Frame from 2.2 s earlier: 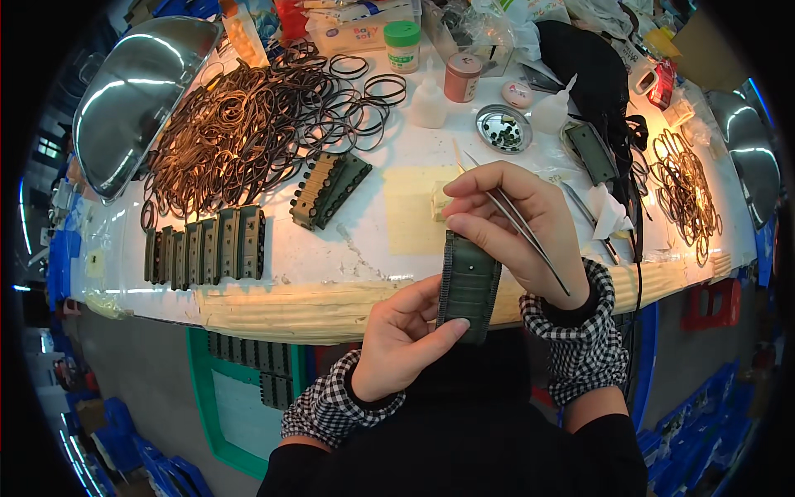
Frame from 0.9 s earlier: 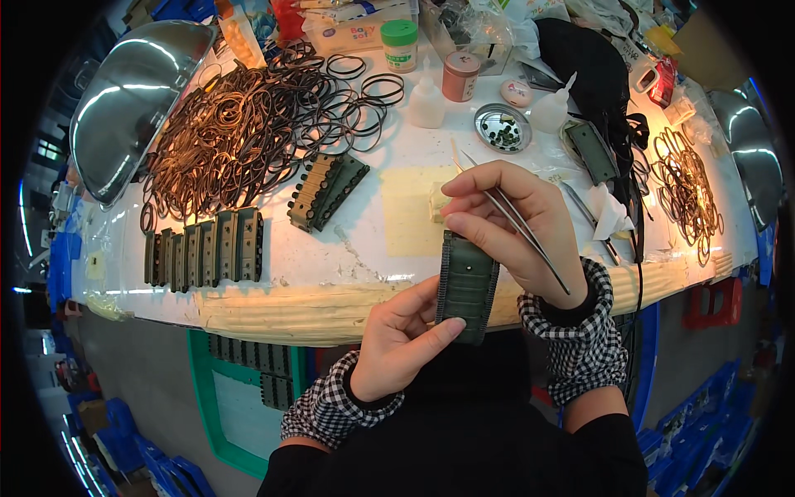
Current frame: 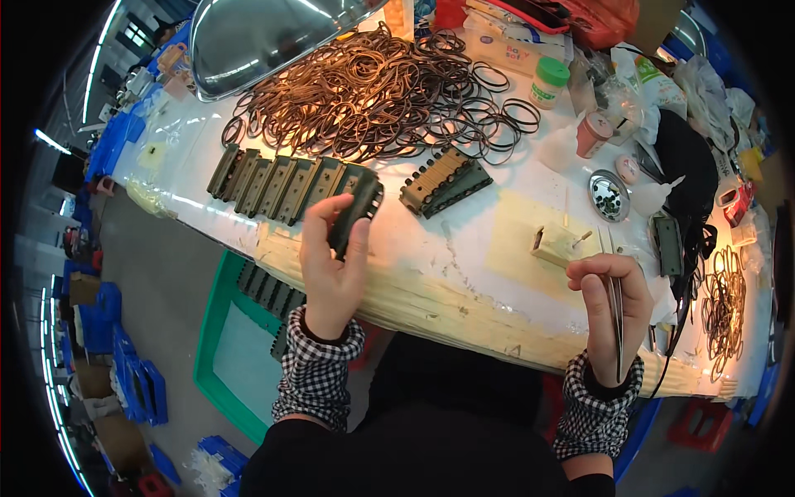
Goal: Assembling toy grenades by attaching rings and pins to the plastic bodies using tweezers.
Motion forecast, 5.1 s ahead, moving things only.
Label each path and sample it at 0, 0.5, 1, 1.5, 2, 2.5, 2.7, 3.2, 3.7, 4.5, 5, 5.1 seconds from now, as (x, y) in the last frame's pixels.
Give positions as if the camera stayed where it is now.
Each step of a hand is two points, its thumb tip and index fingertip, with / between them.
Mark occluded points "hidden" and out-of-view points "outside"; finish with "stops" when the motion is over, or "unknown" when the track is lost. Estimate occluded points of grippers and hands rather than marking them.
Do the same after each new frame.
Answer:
green plastic toy tank hull with tracks: (355, 211) (238, 162) (224, 170) stops
green plastic toy tank hull with bare wheels: (434, 178) (434, 178) (434, 178) (431, 182) (400, 244) (334, 224) (347, 237) (351, 246) (348, 248) (321, 276) (381, 314) (387, 313)
metal tweezers: (615, 311) (604, 316) (600, 319) (623, 330) (552, 345) (365, 173) (334, 122) (320, 102) (335, 94) (480, 165) (569, 286) (574, 288)
black rubber track loop: hidden hidden hidden hidden hidden hidden hidden hidden hidden (412, 216) (468, 290) (472, 292)
left hand: (358, 220)/(347, 202) (244, 168)/(235, 167) (279, 159)/(270, 153) (414, 194)/(406, 184) (376, 225)/(385, 214) (322, 211)/(340, 204) (334, 224)/(347, 212) (342, 237)/(353, 233) (339, 236)/(347, 230) (312, 263)/(340, 217) (365, 301)/(433, 275) (367, 298)/(438, 275)
right hand: (588, 278)/(588, 267) (578, 288)/(576, 280) (572, 298)/(570, 285) (606, 322)/(593, 292) (519, 351)/(510, 291) (375, 156)/(378, 152) (356, 113)/(360, 110) (336, 98)/(328, 89) (360, 89)/(362, 91) (415, 177)/(419, 158) (507, 278)/(489, 265) (512, 282)/(492, 268)

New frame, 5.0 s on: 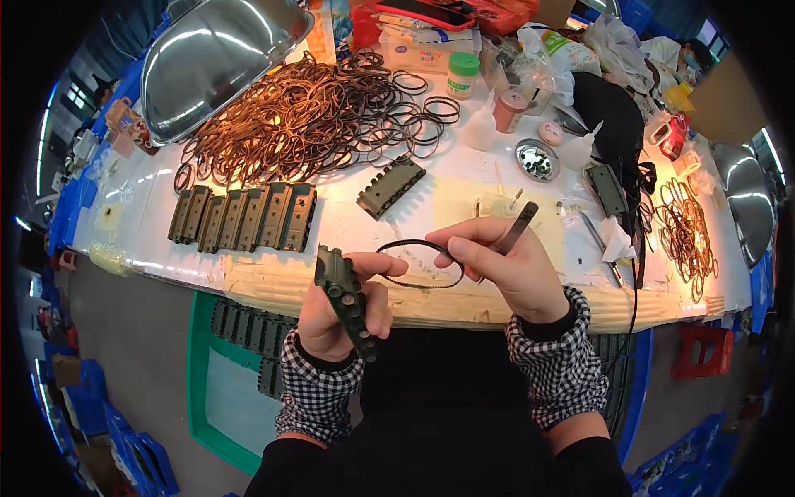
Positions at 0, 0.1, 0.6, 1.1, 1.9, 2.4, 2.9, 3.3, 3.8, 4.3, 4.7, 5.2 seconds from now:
green plastic toy tank hull with bare wheels: (347, 302) (353, 299) (375, 284) (378, 279) (377, 277) (407, 290) (389, 279) (389, 279) (446, 300) (416, 273) (421, 271) (421, 268)
metal tweezers: (511, 237) (516, 239) (524, 255) (527, 275) (524, 264) (492, 290) (520, 266) (519, 263) (518, 263) (523, 258) stops
black rubber track loop: (420, 263) (424, 264) (442, 261) (435, 288) (439, 272) (443, 288) (452, 284) (447, 288) (473, 252) (458, 239) stops
left hand: (330, 292)/(386, 259) (331, 289)/(391, 258) (354, 277)/(407, 243) (354, 274)/(407, 252) (353, 267)/(410, 243) (380, 281)/(434, 278) (362, 276)/(418, 256) (363, 269)/(420, 254) (445, 301)/(459, 279) (419, 266)/(416, 226) (425, 268)/(412, 222) (430, 272)/(412, 222)
right hand: (452, 244)/(434, 239) (457, 247)/(438, 242) (473, 257)/(455, 250) (481, 264)/(467, 240) (472, 263)/(460, 265) (459, 278)/(456, 276) (481, 251)/(467, 282) (487, 240)/(465, 272) (472, 264)/(463, 260) (477, 255)/(461, 244) (475, 257)/(463, 247) (473, 261)/(467, 252)

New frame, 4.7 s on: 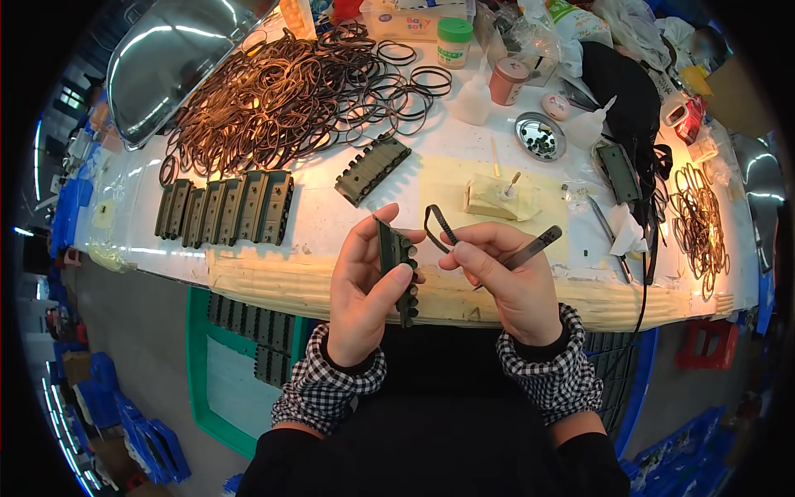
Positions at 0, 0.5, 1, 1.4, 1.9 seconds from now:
green plastic toy tank hull with bare wheels: (397, 270) (399, 267) (410, 267) (414, 275) (420, 286)
metal tweezers: (522, 255) (522, 255) (518, 261) (486, 292) (509, 282)
black rubber track loop: (440, 230) (440, 234) (436, 242) (436, 238) (433, 280)
left hand: (404, 265)/(393, 209) (411, 268)/(393, 209) (426, 271)/(403, 212) (414, 257)/(421, 217) (409, 254)/(456, 255)
right hand: (463, 252)/(449, 239) (459, 256)/(454, 245) (452, 256)/(448, 250) (432, 275)/(435, 263) (450, 256)/(443, 227)

